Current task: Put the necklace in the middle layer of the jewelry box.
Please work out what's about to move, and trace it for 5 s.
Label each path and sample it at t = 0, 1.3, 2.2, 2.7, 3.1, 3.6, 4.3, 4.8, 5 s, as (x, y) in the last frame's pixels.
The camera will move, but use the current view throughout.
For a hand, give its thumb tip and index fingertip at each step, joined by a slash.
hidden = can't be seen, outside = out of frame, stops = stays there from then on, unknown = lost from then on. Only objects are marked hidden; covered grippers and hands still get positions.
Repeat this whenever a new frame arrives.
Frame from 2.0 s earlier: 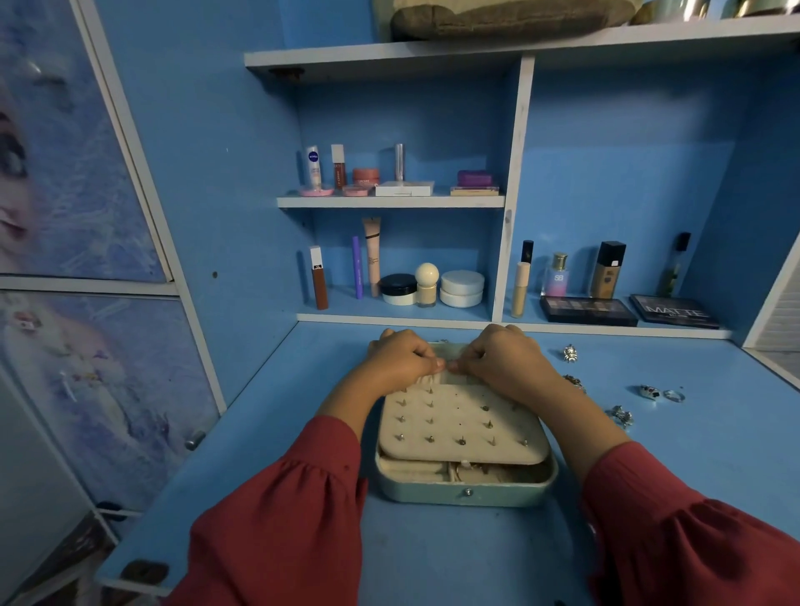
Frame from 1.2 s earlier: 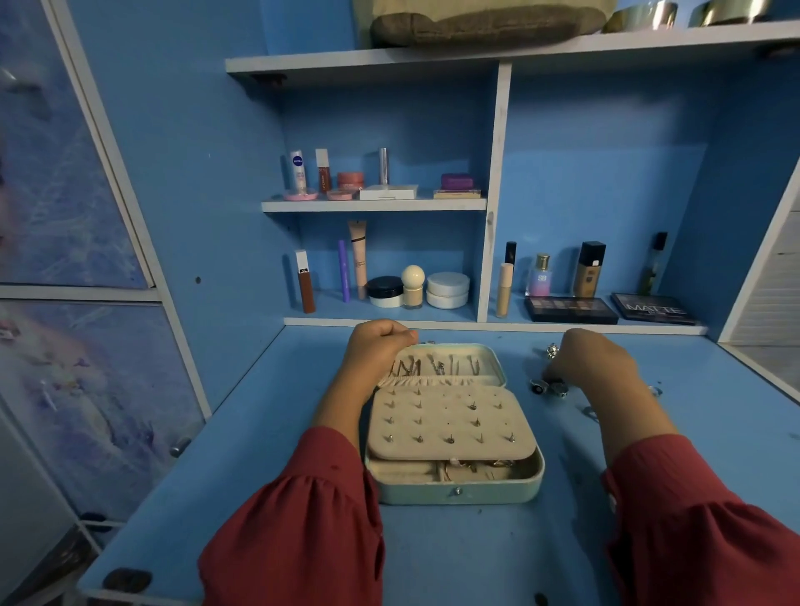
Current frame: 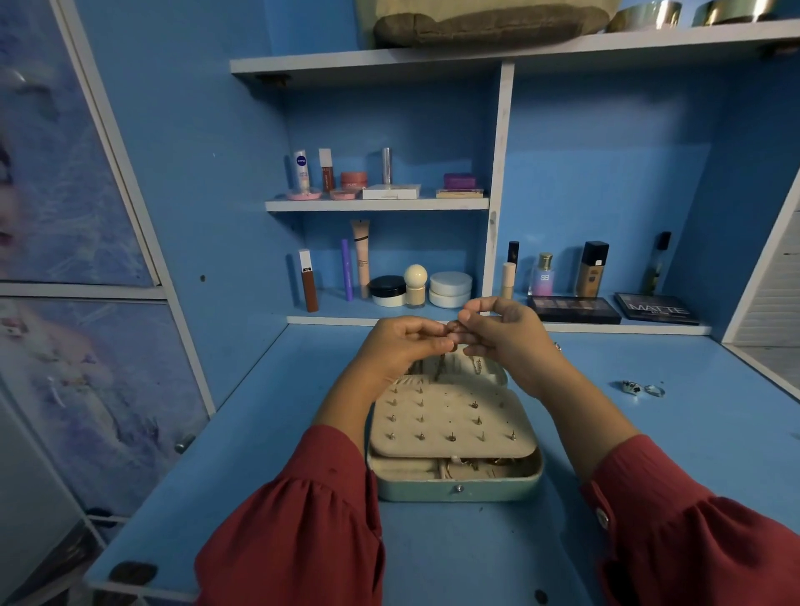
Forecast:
thin chain necklace: (450, 337) (459, 368) (452, 361) (463, 368) (462, 361) (458, 333) stops
left hand: (451, 345)/(451, 330) (443, 336)/(451, 341) (442, 352)/(448, 348) (452, 373)/(464, 369) (448, 359)/(455, 361) (452, 319)/(454, 322) (450, 308)/(454, 310) (444, 304)/(445, 303) (442, 313)/(445, 313)
right hand: (460, 312)/(462, 311) (483, 338)/(480, 338) (464, 369)/(464, 373) (468, 355)/(472, 365) (470, 349)/(468, 358) (470, 328)/(473, 319) (482, 340)/(475, 343) stops

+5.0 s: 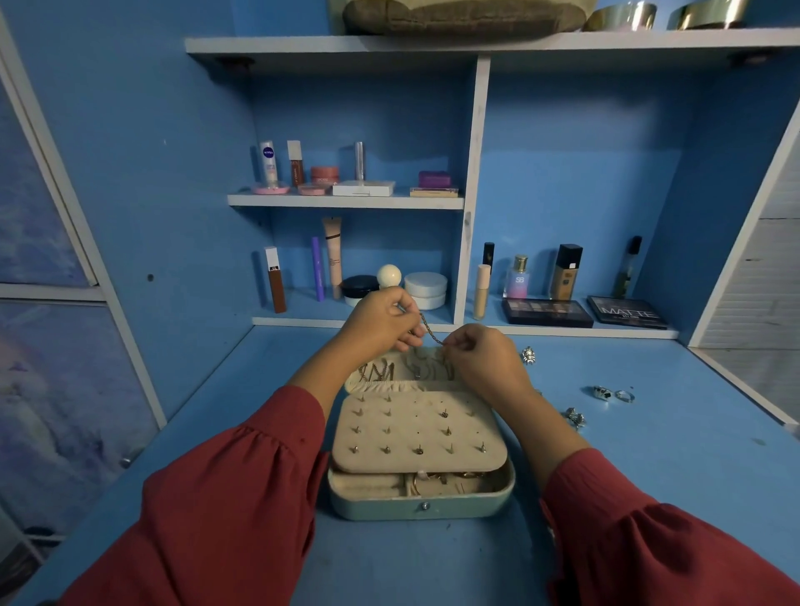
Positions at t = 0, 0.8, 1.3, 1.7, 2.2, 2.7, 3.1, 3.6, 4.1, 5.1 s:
thin chain necklace: (430, 332) (438, 359) (436, 365) (438, 367) (439, 366) (434, 368) (434, 368) (435, 368) (434, 370) (424, 371)
left hand: (414, 316)/(417, 317) (429, 351)/(432, 351) (432, 343)/(431, 348) (436, 355)/(438, 359) (458, 335)/(425, 373) (435, 330)/(428, 361) (436, 344)/(409, 373) (427, 332)/(426, 346) (439, 328)/(431, 343) (412, 317)/(417, 355)
right hand: (449, 346)/(443, 346) (437, 367)/(437, 367) (436, 380)/(442, 386) (450, 371)/(452, 387) (449, 365)/(446, 379) (450, 367)/(443, 378) (421, 377)/(430, 376) (466, 343)/(451, 344) (448, 353)/(443, 348) (430, 356)/(427, 364)

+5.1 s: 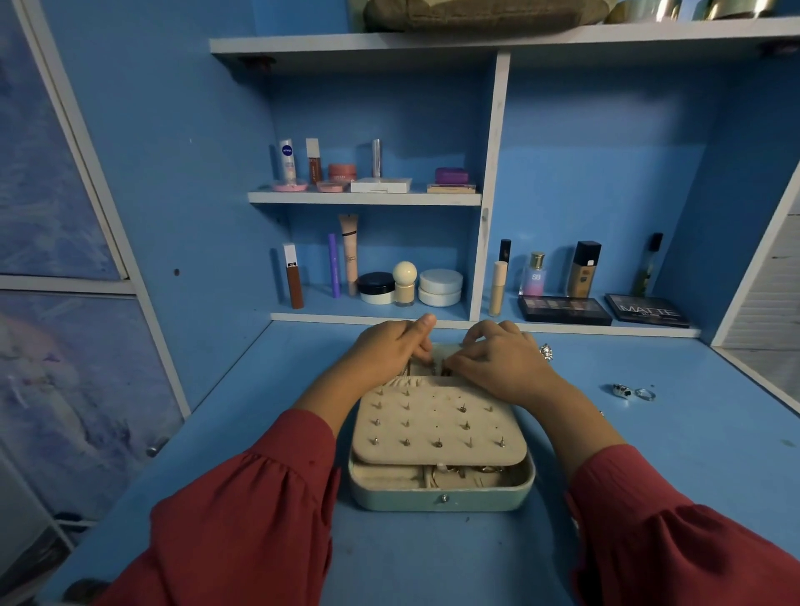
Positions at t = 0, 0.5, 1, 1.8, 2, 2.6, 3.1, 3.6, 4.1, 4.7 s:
left hand: (430, 313)/(434, 350) (431, 312)/(428, 352) (432, 315)/(434, 348) (425, 310)/(429, 347) (401, 298)/(403, 335) (397, 309)/(395, 352) (401, 316)/(401, 345) (404, 320)/(402, 350) (405, 325)/(404, 356) (407, 340)/(400, 360)
right hand: (447, 352)/(444, 360) (457, 343)/(445, 352) (461, 339)/(445, 352) (441, 340)/(429, 361) (440, 338)/(429, 354) (439, 343)/(430, 359) (438, 344)/(431, 359) (439, 343)/(432, 358) (438, 346)/(429, 357) (438, 352)/(428, 357)

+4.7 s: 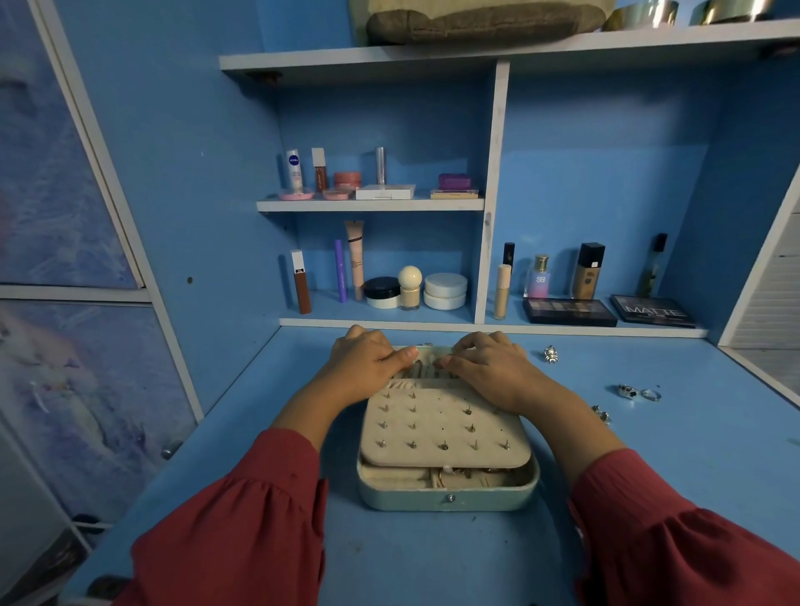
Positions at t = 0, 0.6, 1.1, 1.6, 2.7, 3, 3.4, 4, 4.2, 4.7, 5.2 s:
left hand: (413, 343)/(406, 363) (418, 338)/(419, 363) (428, 345)/(418, 364) (425, 345)/(428, 369) (424, 342)/(434, 362) (410, 330)/(423, 358) (397, 325)/(408, 358) (392, 324)/(402, 351) (394, 325)/(399, 349) (389, 323)/(393, 369) (380, 327)/(392, 355)
right hand: (443, 354)/(434, 360) (447, 346)/(435, 362) (445, 349)/(435, 366) (447, 351)/(439, 370) (469, 353)/(455, 363) (469, 348)/(450, 357) (458, 344)/(435, 360) (454, 342)/(434, 359) (454, 343)/(434, 359) (454, 345)/(435, 359) (477, 354)/(470, 352)

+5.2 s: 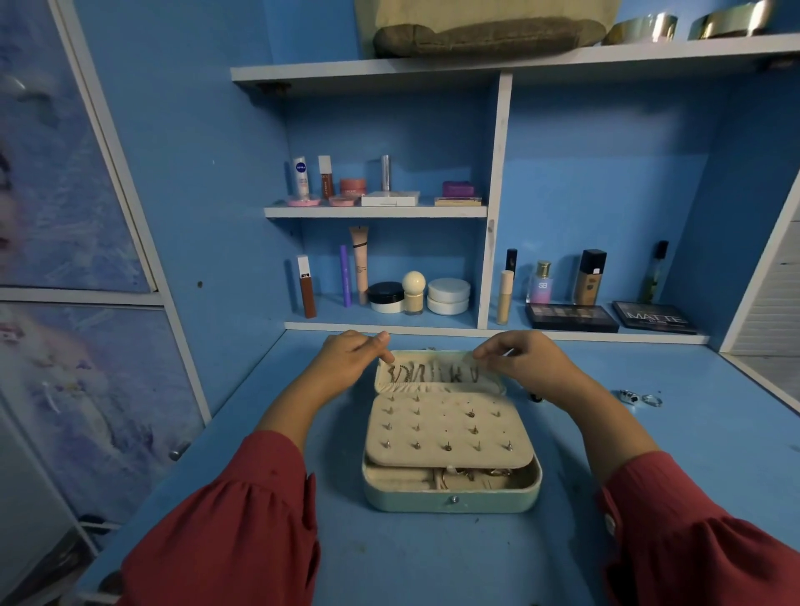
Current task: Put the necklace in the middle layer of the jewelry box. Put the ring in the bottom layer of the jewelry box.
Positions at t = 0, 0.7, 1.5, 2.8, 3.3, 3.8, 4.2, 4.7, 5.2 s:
mint green jewelry box: (450, 436) (450, 435) (440, 407) (440, 409) (441, 419) stops
left hand: (385, 331)/(396, 359) (384, 366)/(369, 383) (374, 331)/(370, 331) (382, 337)/(371, 326) (378, 350)/(379, 354) (367, 388)/(380, 376) (363, 400)/(379, 386) (366, 395)/(380, 384) (366, 373)/(376, 373)
right hand: (480, 359)/(473, 357) (486, 365)/(499, 377) (490, 338)/(497, 334) (476, 336)/(494, 331) (502, 365)/(495, 379) (513, 398)/(493, 387) (510, 408)/(490, 392) (506, 396)/(490, 390) (503, 368)/(509, 386)

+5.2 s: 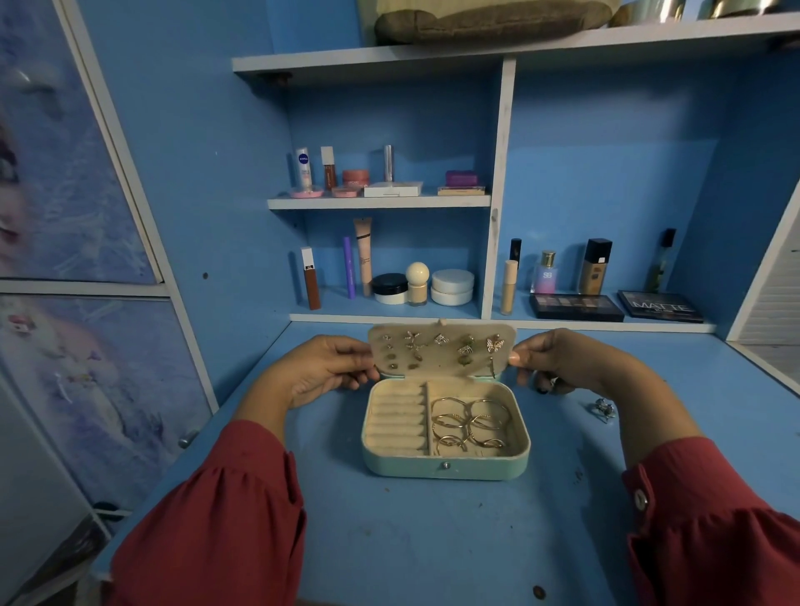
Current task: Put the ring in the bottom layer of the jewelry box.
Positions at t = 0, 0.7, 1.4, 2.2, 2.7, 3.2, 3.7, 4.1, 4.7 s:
ring with black stone: (541, 388) (541, 388) (541, 388) (541, 388) (541, 388) (541, 374) (427, 366) (397, 379) (394, 387)
silver ring: (561, 387) (561, 387) (561, 387) (561, 387) (561, 387) (517, 386) (471, 384) (432, 383) (427, 388)
left hand: (371, 362)/(380, 362) (377, 354)/(380, 355) (382, 361)/(378, 357) (398, 334)/(397, 333) (535, 373)/(546, 366) (534, 367)/(536, 373) (425, 355)/(425, 365) (400, 374)/(402, 376) (393, 388)/(397, 383)
right hand: (506, 357)/(513, 375) (507, 348)/(496, 358) (498, 358)/(493, 357) (543, 343)/(536, 347) (567, 383)/(564, 377) (556, 370)/(561, 375) (495, 352)/(493, 354) (434, 379)/(431, 379) (431, 386)/(427, 383)

